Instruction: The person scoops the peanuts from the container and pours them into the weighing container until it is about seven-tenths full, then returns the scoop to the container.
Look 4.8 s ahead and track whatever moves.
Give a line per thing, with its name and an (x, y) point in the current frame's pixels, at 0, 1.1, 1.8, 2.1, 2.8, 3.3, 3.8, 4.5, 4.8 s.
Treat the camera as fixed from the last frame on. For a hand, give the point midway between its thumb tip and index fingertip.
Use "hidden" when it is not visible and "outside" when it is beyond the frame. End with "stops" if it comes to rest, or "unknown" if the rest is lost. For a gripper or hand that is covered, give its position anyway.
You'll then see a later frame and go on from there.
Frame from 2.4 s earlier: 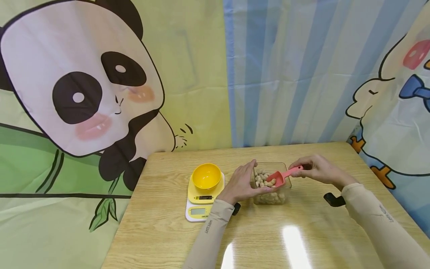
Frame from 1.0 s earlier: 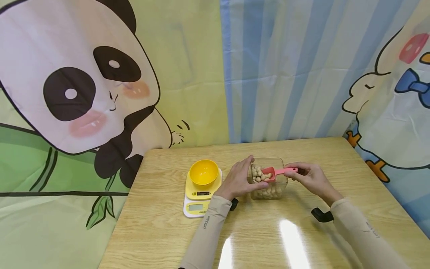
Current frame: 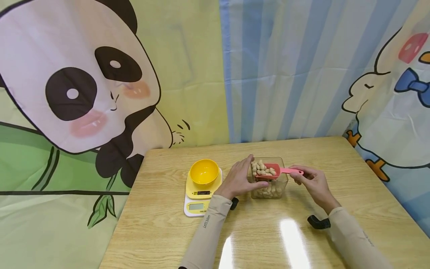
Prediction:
pink plastic scoop: (275, 171) (278, 167) (278, 165) (276, 162) (264, 153) (248, 147) (229, 148) (218, 163) (218, 163)
scoopful of peanuts: (265, 170) (271, 167) (271, 164) (269, 161) (257, 153) (241, 147) (223, 150) (210, 170) (205, 177)
left hand: (259, 169) (259, 168) (241, 161) (224, 158) (201, 168) stops
right hand: (291, 172) (296, 170) (296, 167) (294, 163) (281, 153) (264, 145) (244, 145) (225, 159) (226, 159)

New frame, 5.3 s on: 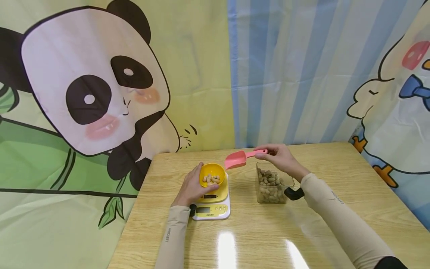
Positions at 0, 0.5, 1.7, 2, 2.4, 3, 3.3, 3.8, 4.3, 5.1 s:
pink plastic scoop: (241, 158) (273, 163) (281, 172) (282, 172) (284, 171) (276, 175) (278, 175) (275, 176) (276, 176) (280, 176)
left hand: (208, 174) (208, 174) (237, 165) (252, 168) (259, 171) (263, 175) stops
right hand: (255, 153) (290, 161) (297, 168) (295, 169) (294, 169) (284, 173) (288, 172) (285, 172) (287, 172) (294, 174)

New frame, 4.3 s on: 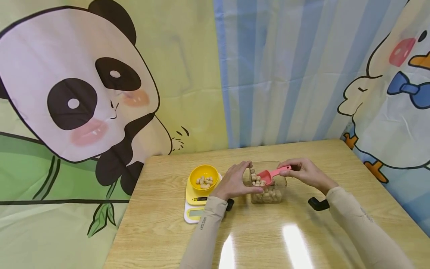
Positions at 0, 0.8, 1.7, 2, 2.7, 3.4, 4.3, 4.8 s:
pink plastic scoop: (269, 176) (273, 176) (276, 172) (277, 171) (276, 169) (268, 163) (239, 156) (224, 160)
scoopful of peanuts: hidden (259, 176) (263, 171) (264, 170) (263, 169) (257, 164) (228, 157) (213, 165)
left hand: (256, 176) (256, 175) (256, 175) (255, 174) (230, 169) (199, 174) stops
right hand: (279, 172) (287, 173) (292, 172) (293, 171) (292, 169) (285, 162) (253, 151) (237, 154)

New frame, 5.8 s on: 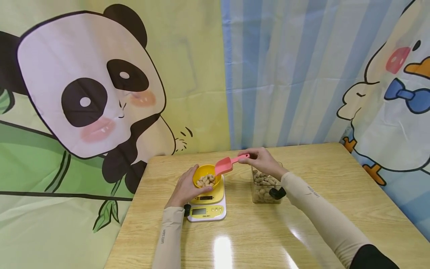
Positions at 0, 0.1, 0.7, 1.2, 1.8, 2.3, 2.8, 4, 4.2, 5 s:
pink plastic scoop: (227, 164) (230, 163) (256, 158) (270, 163) (275, 166) (276, 169) (274, 168) (270, 176) (271, 176) (274, 174)
left hand: (203, 176) (202, 176) (203, 176) (204, 173) (230, 165) (251, 170) (256, 174) (258, 175) stops
right hand: (237, 159) (240, 158) (272, 155) (286, 161) (293, 163) (289, 165) (284, 165) (278, 171) (279, 171) (281, 169)

